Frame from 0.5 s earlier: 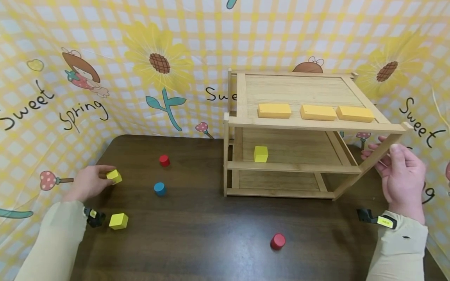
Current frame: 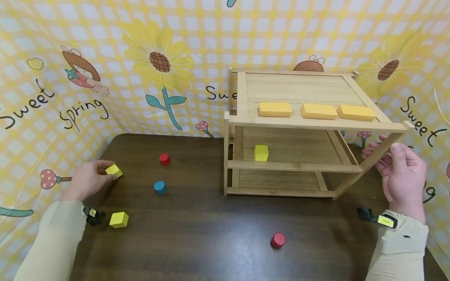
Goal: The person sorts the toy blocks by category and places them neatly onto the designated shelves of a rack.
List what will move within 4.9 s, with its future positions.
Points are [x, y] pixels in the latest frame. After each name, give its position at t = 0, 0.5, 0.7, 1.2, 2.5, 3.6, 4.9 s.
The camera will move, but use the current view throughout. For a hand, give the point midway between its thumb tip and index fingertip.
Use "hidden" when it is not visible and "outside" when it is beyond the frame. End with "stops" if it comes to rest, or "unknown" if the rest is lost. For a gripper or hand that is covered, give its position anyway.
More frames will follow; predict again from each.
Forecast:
yellow cube: [114, 172] [122, 166] [125, 163] [134, 160] [175, 164] [212, 181] [271, 194]
left hand: [109, 169] [116, 166] [120, 163] [130, 160] [167, 165] [204, 182] [262, 194]

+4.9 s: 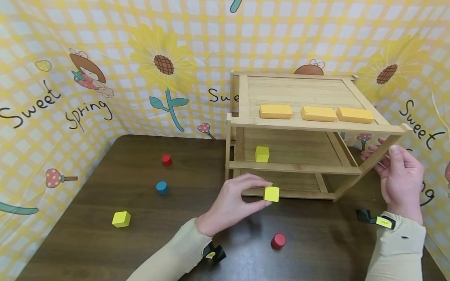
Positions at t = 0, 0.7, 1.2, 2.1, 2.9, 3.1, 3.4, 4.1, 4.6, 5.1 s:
yellow cube: [271, 194] [290, 182] [293, 169] [295, 156] stops
left hand: [262, 193] [280, 182] [282, 169] [286, 156] [287, 154] [287, 154] [286, 151] [270, 161] [255, 174] [233, 186]

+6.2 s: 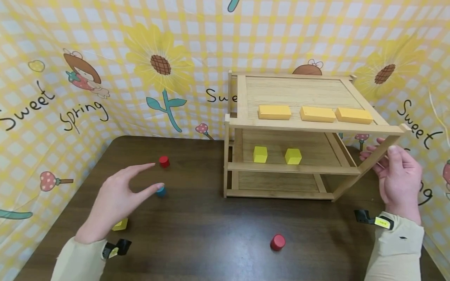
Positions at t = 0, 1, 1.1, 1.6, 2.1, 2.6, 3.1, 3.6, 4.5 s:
yellow cube: [121, 224] [121, 224] [121, 224] [122, 222] [129, 213] [138, 204] [147, 197] [159, 195] [184, 196]
left hand: [153, 175] [127, 212] [126, 215] [122, 220] [127, 213] [137, 202] [145, 195] [157, 193] [181, 196]

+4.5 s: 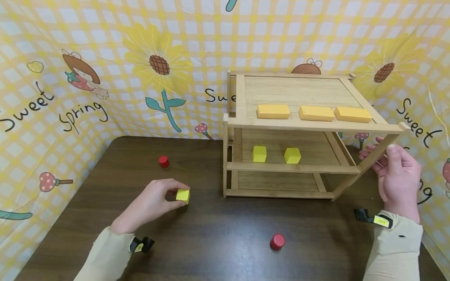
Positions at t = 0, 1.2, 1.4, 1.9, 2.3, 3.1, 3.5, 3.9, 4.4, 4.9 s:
yellow cube: [183, 196] [209, 195] [214, 195] [223, 195] [229, 196] [247, 198] [260, 195] [276, 196] [286, 195] [295, 191]
left hand: [180, 196] [205, 196] [209, 196] [217, 196] [224, 196] [240, 198] [252, 195] [269, 197] [279, 195] [287, 192]

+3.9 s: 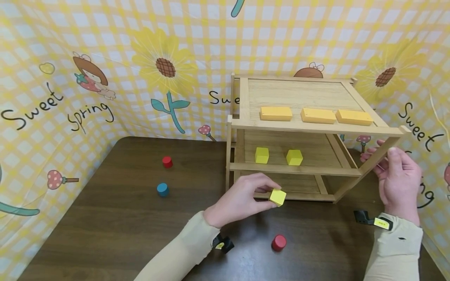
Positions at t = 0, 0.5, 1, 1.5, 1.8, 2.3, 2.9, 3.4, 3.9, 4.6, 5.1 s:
yellow cube: [278, 197] [288, 195] [297, 192] [307, 188] [316, 184] [327, 167] [329, 159] stops
left hand: [271, 197] [281, 196] [289, 192] [299, 187] [307, 184] [318, 168] [320, 160] [321, 157] [319, 157] [321, 155] [310, 160]

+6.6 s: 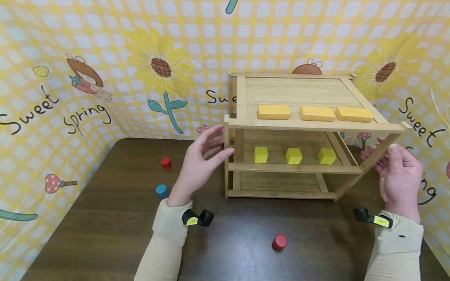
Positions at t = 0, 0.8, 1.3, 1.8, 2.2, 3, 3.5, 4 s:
right hand: [371, 141] [373, 141] [387, 139] unknown

